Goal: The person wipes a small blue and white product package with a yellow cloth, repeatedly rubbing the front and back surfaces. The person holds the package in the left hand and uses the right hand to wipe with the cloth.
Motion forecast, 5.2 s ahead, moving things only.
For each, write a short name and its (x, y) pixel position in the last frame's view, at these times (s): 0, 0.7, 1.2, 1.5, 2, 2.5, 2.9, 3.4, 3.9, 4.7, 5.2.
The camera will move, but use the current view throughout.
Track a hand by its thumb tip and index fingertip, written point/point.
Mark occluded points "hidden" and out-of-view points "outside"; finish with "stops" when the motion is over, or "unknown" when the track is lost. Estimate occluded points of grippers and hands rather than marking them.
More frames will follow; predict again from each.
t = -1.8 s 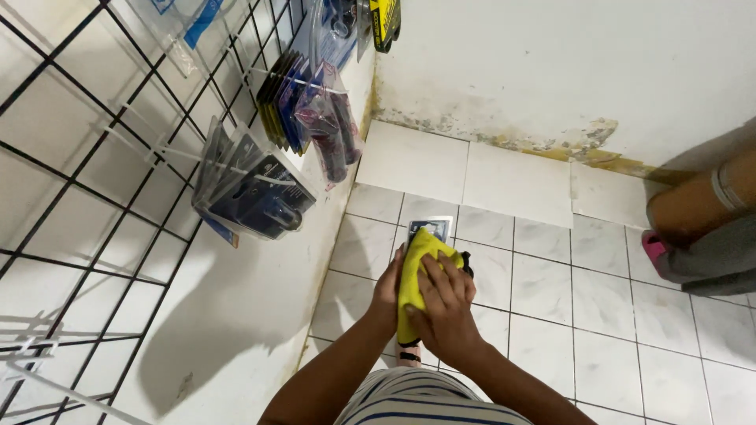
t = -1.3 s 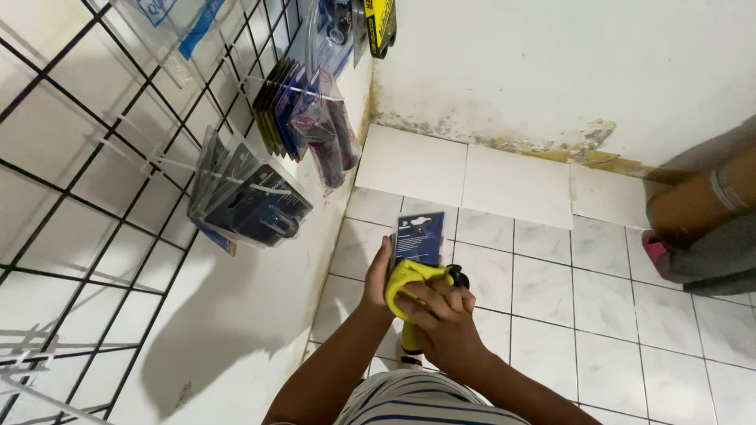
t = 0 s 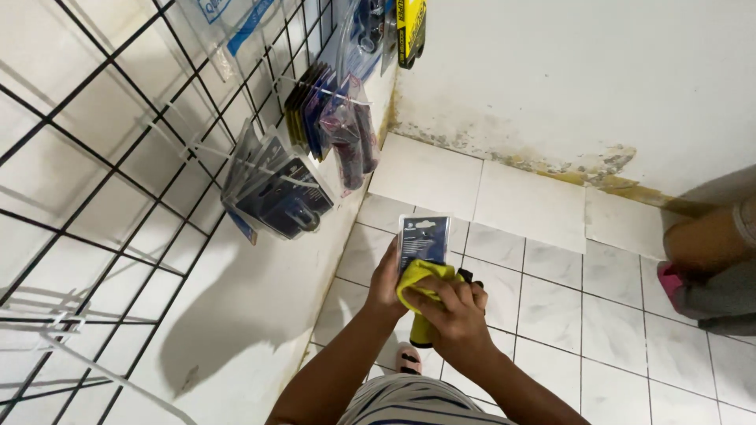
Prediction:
blue and white product package: (423, 248) (424, 254) (434, 244) (417, 269) (415, 270) (415, 278) (417, 270) (417, 261) (415, 254) (412, 249) (421, 251)
yellow cloth: (423, 289) (444, 298) (429, 283) (431, 276) (431, 278) (430, 278) (437, 277) (434, 295) (434, 296) (422, 297) (419, 306)
left hand: (399, 246)/(414, 234) (401, 241)/(421, 232) (435, 292)/(414, 248) (403, 253)/(419, 239) (404, 253)/(421, 240) (407, 257)/(424, 247) (395, 259)/(413, 246) (390, 255)/(411, 242) (388, 245)/(410, 234) (384, 241)/(412, 235) (395, 249)/(429, 240)
right hand: (427, 313)/(406, 293) (451, 317)/(428, 294) (434, 296)/(421, 261) (430, 282)/(416, 242) (436, 278)/(422, 240) (423, 279)/(414, 245) (438, 271)/(429, 239) (437, 299)/(435, 262) (442, 294)/(437, 257) (422, 310)/(400, 296) (414, 308)/(405, 292)

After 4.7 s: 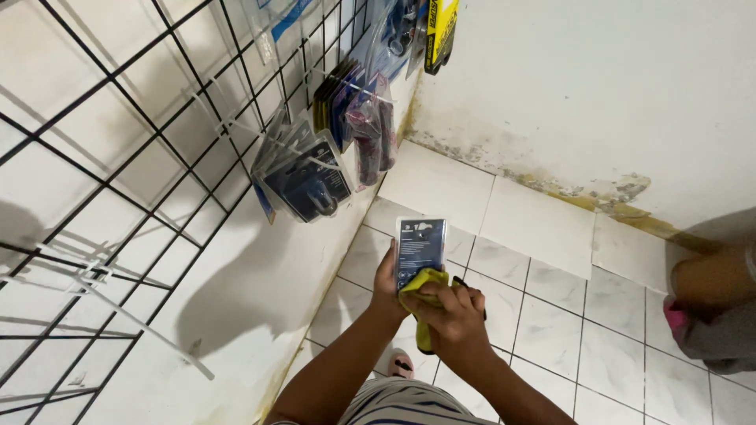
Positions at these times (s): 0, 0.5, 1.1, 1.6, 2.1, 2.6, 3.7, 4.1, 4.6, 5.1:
blue and white product package: (419, 253) (428, 256) (430, 251) (421, 249) (417, 271) (420, 245) (409, 261) (417, 256) (406, 246) (411, 259)
left hand: (393, 242)/(421, 239) (402, 250)/(436, 245) (401, 241)/(433, 236) (392, 241)/(425, 238) (416, 256)/(425, 254) (396, 261)/(416, 261) (419, 265)/(410, 248) (385, 242)/(414, 240) (418, 258)/(412, 236) (374, 251)/(413, 249)
right hand: (424, 313)/(404, 296) (416, 311)/(409, 293) (412, 299)/(403, 291) (410, 297)/(401, 292) (427, 256)/(416, 244) (410, 264)/(399, 255) (420, 263)/(416, 252) (427, 274)/(421, 262) (425, 284)/(417, 279) (422, 287)/(414, 279)

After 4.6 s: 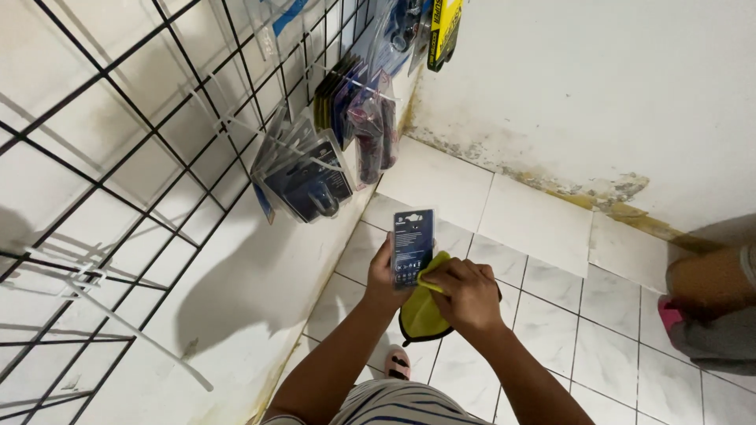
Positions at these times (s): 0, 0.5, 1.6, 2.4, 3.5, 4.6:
blue and white product package: (412, 248) (416, 260) (411, 258) (429, 250) (424, 269) (422, 260)
yellow cloth: (425, 302) (426, 305) (432, 274) (426, 299) (441, 297) (440, 306)
left hand: (425, 259)/(419, 238) (378, 251)/(417, 250) (391, 243)/(418, 245) (405, 241)/(434, 239) (423, 260)/(438, 255) (404, 257)/(417, 245)
right hand: (432, 286)/(423, 280) (428, 289)/(420, 281) (426, 249)/(420, 238) (415, 306)/(409, 295) (436, 254)/(430, 242) (443, 284)/(436, 279)

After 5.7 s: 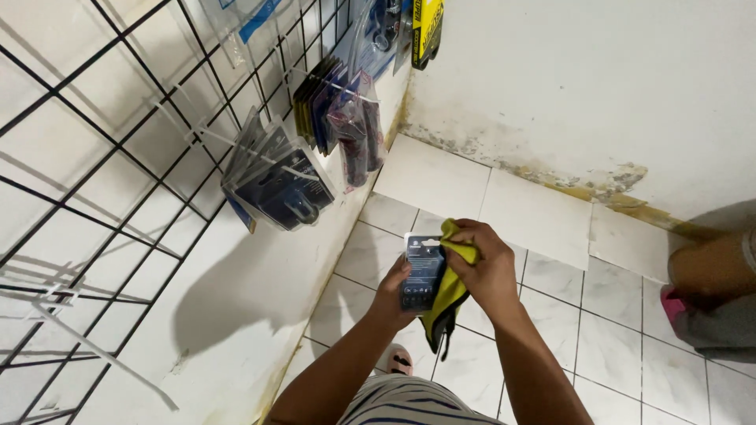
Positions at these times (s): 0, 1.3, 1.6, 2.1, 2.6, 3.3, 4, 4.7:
blue and white product package: (422, 273) (418, 258) (418, 269) (419, 247) (413, 247) (428, 259) (427, 257) (438, 265)
yellow cloth: (449, 283) (441, 306) (447, 300) (439, 291) (427, 320) (442, 304) (433, 321) (464, 274)
left hand: (408, 267)/(418, 252) (413, 266)/(398, 238) (414, 276)/(405, 255) (418, 272)/(377, 236) (415, 262)/(380, 230) (430, 277)/(408, 234) (425, 269)/(405, 227) (440, 283)/(415, 238)
right hand: (446, 249)/(451, 239) (454, 274)/(469, 249) (460, 260)/(475, 232) (456, 259)/(470, 252) (443, 288)/(455, 281) (444, 269)/(466, 246) (441, 292)/(461, 272) (474, 251)/(475, 229)

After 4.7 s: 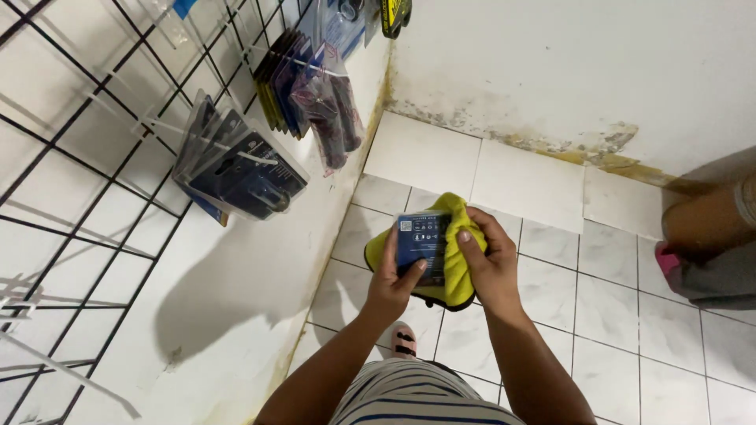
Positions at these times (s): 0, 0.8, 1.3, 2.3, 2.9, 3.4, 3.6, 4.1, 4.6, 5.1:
blue and white product package: (423, 247) (408, 235) (408, 235) (419, 247) (417, 243) (401, 240) (414, 249) (414, 255) (407, 251) (402, 230)
yellow cloth: (449, 255) (430, 283) (431, 281) (449, 271) (435, 298) (419, 303) (439, 281) (457, 271) (440, 269) (438, 264)
left hand: (426, 265)/(397, 221) (410, 251)/(384, 209) (410, 253)/(384, 207) (418, 263)/(395, 217) (417, 262)/(392, 213) (401, 254)/(373, 210) (411, 262)/(388, 218) (412, 270)/(415, 225) (400, 261)/(402, 210) (389, 239)/(376, 208)
right hand: (458, 230)/(457, 207) (432, 263)/(438, 235) (432, 259)/(438, 235) (443, 241)/(454, 221) (440, 271)/(445, 247) (415, 276)/(428, 257) (431, 253)/(439, 234) (449, 243)/(445, 226) (439, 234)/(441, 220) (440, 240)/(441, 222)

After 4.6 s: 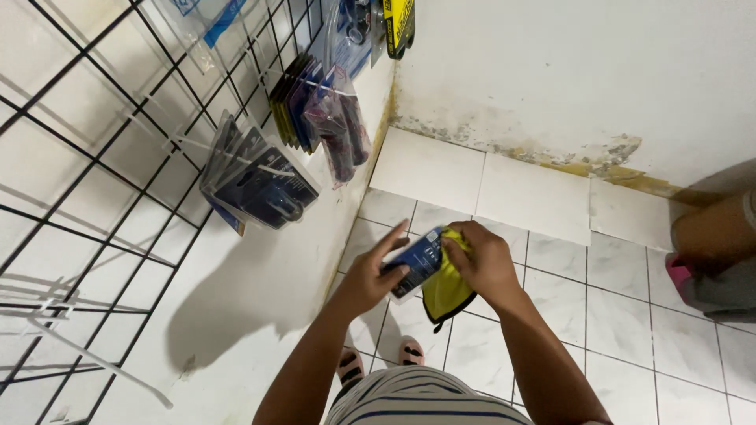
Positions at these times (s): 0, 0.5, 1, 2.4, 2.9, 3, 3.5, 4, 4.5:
blue and white product package: (415, 262) (409, 241) (413, 257) (405, 249) (403, 249) (405, 252) (403, 252) (409, 254) (412, 265)
yellow cloth: (448, 280) (445, 275) (453, 276) (436, 286) (437, 286) (435, 290) (436, 289) (442, 282) (453, 278)
left hand: (407, 271)/(409, 221) (397, 249)/(383, 220) (408, 265)/(402, 237) (392, 259)/(385, 233) (389, 258)/(379, 233) (395, 263)/(386, 237) (389, 259)/(379, 234) (399, 266)/(389, 240) (407, 273)/(405, 247)
right hand: (446, 245)/(447, 231) (446, 251)/(448, 233) (455, 244)/(455, 230) (439, 258)/(440, 240) (440, 261)/(443, 245) (439, 263)/(442, 249) (438, 263)/(443, 248) (443, 256)/(449, 241) (448, 251)/(450, 236)

